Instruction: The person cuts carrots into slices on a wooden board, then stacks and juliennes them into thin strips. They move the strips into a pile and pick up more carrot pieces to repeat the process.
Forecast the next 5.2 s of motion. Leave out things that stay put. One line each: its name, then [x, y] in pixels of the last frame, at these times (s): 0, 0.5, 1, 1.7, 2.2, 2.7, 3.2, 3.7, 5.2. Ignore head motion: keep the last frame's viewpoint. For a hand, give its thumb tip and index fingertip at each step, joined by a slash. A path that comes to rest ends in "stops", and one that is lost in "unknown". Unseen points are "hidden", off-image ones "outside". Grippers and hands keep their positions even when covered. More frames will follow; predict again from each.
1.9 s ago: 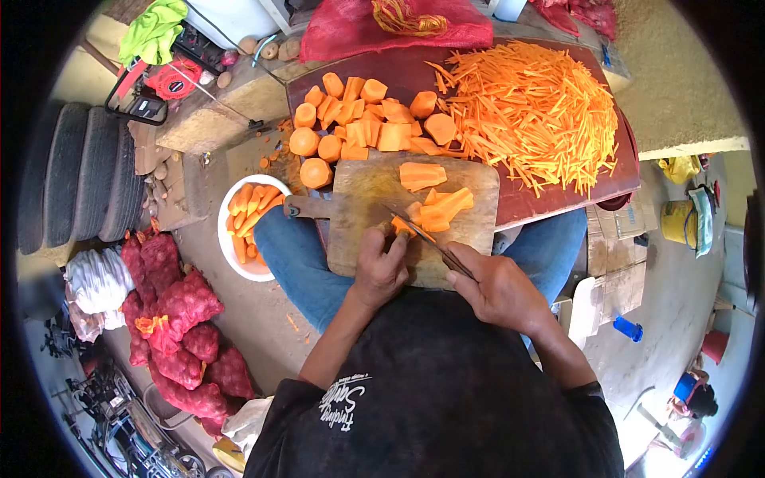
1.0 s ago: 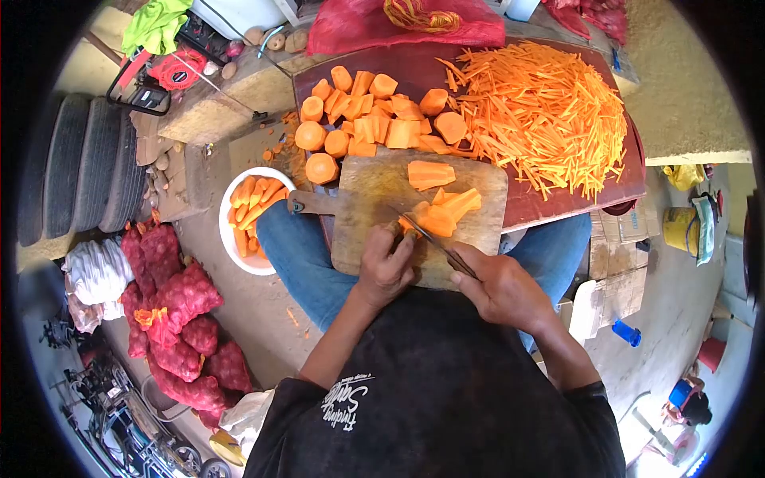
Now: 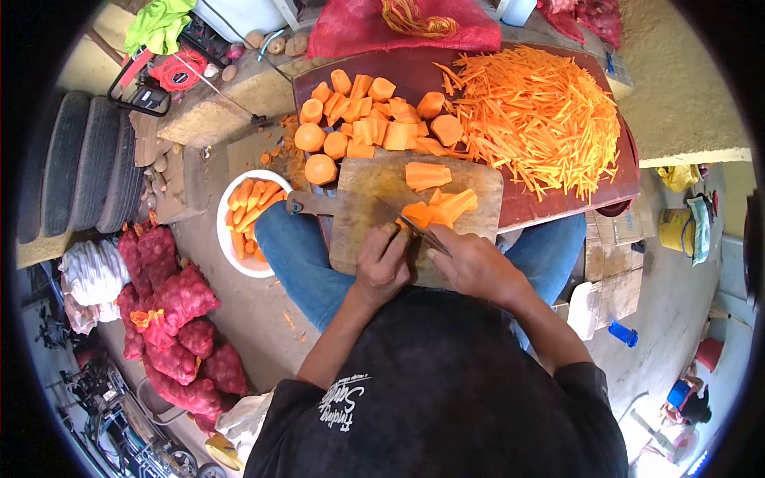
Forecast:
knife with a wooden handle: [421, 233] [428, 241] [417, 233] [413, 231] [410, 237] [420, 240] [419, 234] [421, 239] [490, 244]
left hand: [400, 249]/[407, 233] [399, 252]/[406, 231] [396, 255]/[403, 233] [396, 250]/[402, 231] [394, 251]/[401, 234] [399, 249]/[402, 233] [397, 246]/[401, 232] [399, 245]/[400, 232] [434, 238]/[417, 200]
right hand: [430, 260]/[431, 236] [444, 276]/[439, 244] [433, 269]/[432, 243] [428, 261]/[430, 237] [426, 265]/[421, 239] [435, 275]/[433, 246] [437, 264]/[433, 242] [438, 272]/[435, 245] [507, 245]/[495, 256]

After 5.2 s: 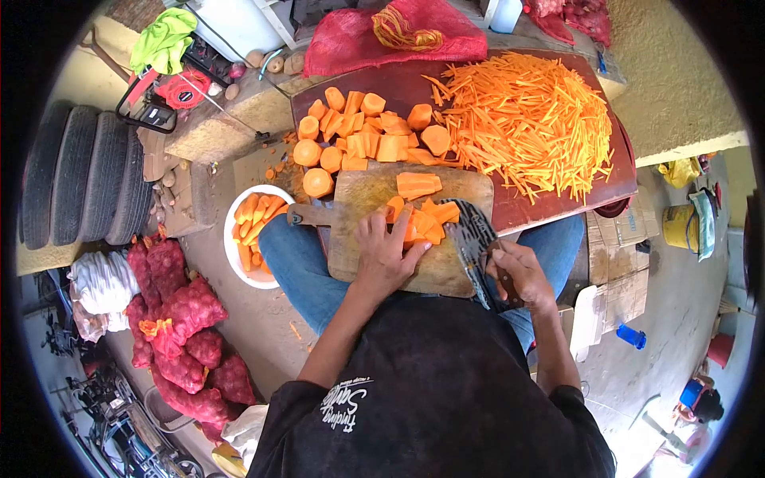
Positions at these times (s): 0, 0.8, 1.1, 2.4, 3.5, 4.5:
knife with a wooden handle: [480, 249] [440, 221] [441, 156] [471, 241] [469, 231] [426, 200]
bunch of thin carrot slices: [426, 221] [403, 177] [387, 132] [403, 138] [400, 133] [383, 135]
left hand: [427, 245]/[408, 208] [406, 197]/[386, 157] [379, 144]/[370, 117] [403, 153]/[404, 124] [399, 129]/[398, 114] [370, 190]/[360, 171]
right hand: [497, 248]/[486, 260] [436, 194]/[430, 212] [444, 154]/[452, 173] [482, 266]/[488, 265] [481, 252]/[483, 254] [438, 219]/[443, 205]

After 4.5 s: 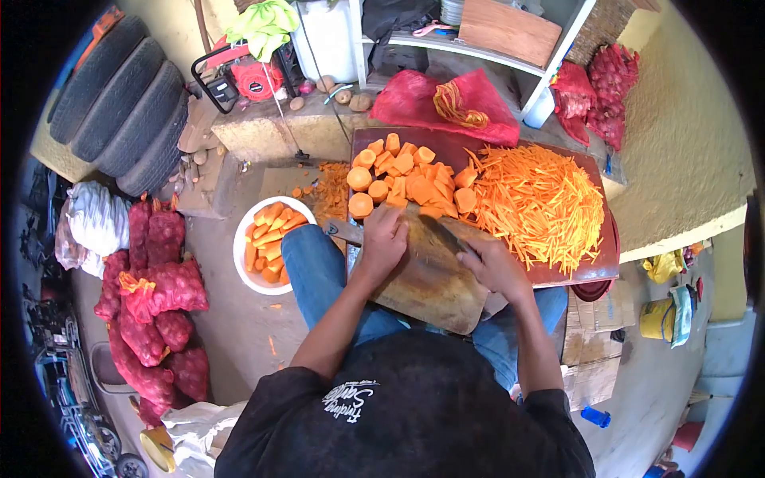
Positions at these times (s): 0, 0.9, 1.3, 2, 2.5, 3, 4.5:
knife with a wooden handle: [452, 241] [438, 271] [453, 269] [455, 263] [447, 261] [453, 266] [457, 270]
left hand: [406, 224]/[404, 206] [408, 233]/[413, 196] [407, 229]/[409, 207] [411, 230]/[415, 218] [421, 234]/[418, 221] [434, 233]/[432, 217] [440, 247]/[448, 228]
right hand: [459, 257]/[462, 249] [445, 291]/[453, 269] [455, 303]/[459, 287] [456, 298]/[463, 285] [452, 289]/[456, 274] stops

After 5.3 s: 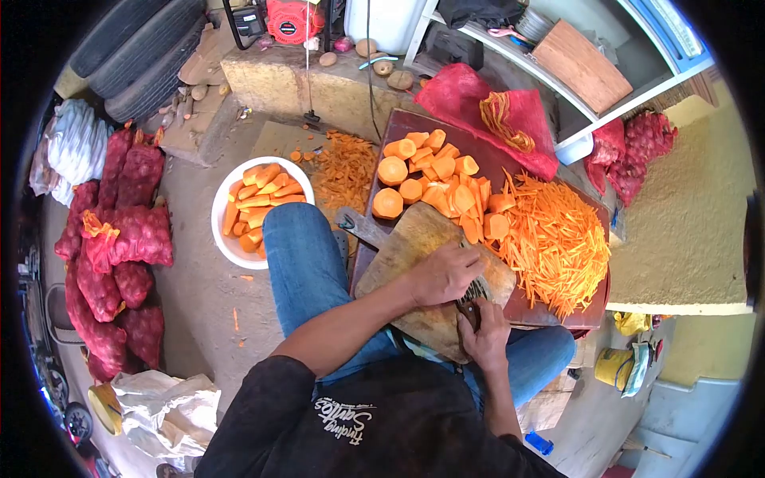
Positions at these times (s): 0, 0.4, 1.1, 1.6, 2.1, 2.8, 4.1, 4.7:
knife with a wooden handle: [472, 301] [471, 301] [467, 288] [466, 286] [468, 283] [467, 284] [464, 319] [464, 309]
whole peeled carrot: hidden hidden hidden hidden hidden [269, 202] [444, 278] [443, 275]
left hand: [467, 280]/[483, 265] [468, 283]/[477, 270] [434, 212]/[440, 198] [251, 174]/[246, 168] [278, 222]/[273, 203] [277, 206]/[265, 194] [432, 294]/[438, 282] [433, 291]/[439, 279]
right hand: [462, 316]/[475, 302] [461, 317]/[474, 302] [463, 317]/[476, 300] [462, 315]/[474, 299] [461, 313]/[474, 301] [462, 315]/[473, 302] [466, 356]/[478, 330] [470, 350]/[478, 323]

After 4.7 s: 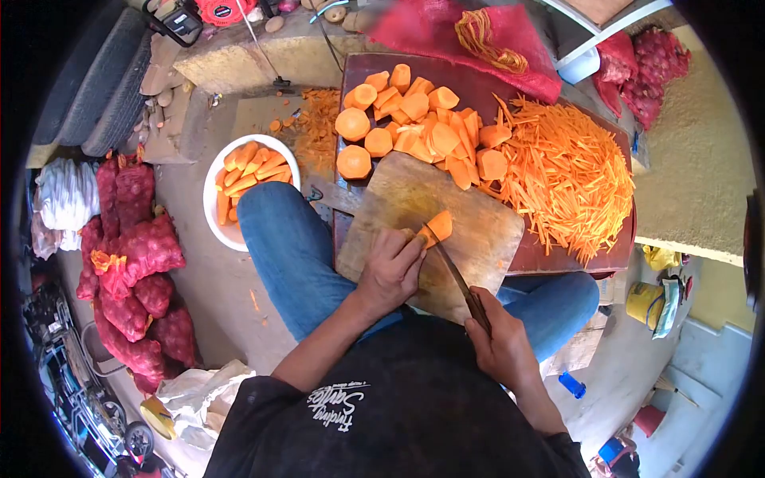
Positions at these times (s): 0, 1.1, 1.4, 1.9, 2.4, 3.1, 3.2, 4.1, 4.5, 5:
knife with a wooden handle: [455, 274] [442, 245] [454, 247] [488, 260] [482, 268] [474, 274] [471, 271] [493, 290] [487, 302] [469, 272]
whole peeled carrot: [429, 234] [428, 232] [418, 245] [433, 231] [447, 236] [435, 237] [436, 235] [460, 254] [459, 252] [451, 249]
left hand: [421, 254]/[424, 240] [417, 252]/[421, 238] [415, 254]/[418, 230] [431, 250]/[433, 220] [437, 256]/[452, 241] [434, 248]/[438, 227] [435, 248]/[439, 227] [450, 269]/[464, 256] [453, 271]/[468, 261] [449, 271]/[460, 261]
right hand: [465, 323]/[474, 289] [452, 280]/[454, 258] [463, 294]/[469, 265] [483, 300]/[492, 272] [484, 308]/[486, 287] [474, 314]/[485, 278] [474, 312]/[483, 276] [491, 330]/[501, 301] [486, 343]/[500, 310] [474, 316]/[484, 287]

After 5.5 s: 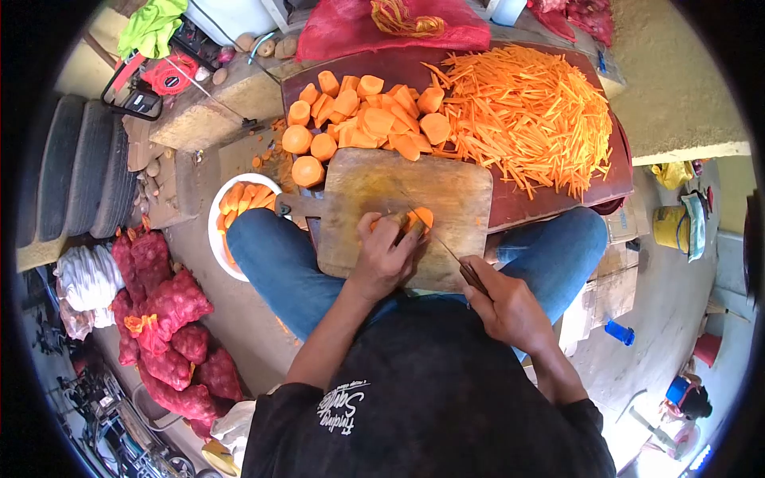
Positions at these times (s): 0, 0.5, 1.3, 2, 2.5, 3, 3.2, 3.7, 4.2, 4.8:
knife with a wooden handle: [445, 245] [423, 219] [427, 226] [435, 242] [428, 238] [424, 229] [425, 232] [422, 241] [424, 246] [424, 227]
left hand: [421, 241]/[422, 227] [419, 242]/[423, 227] [409, 245]/[418, 232] [412, 244]/[414, 231] [404, 243]/[409, 229] stops
right hand: [467, 292]/[466, 263] [441, 254]/[439, 225] [444, 263]/[441, 232] [454, 286]/[454, 253] [447, 278]/[443, 245] [444, 263]/[440, 232] [445, 274]/[442, 241] [438, 278]/[435, 247] [442, 285]/[440, 257] [442, 259]/[437, 228]

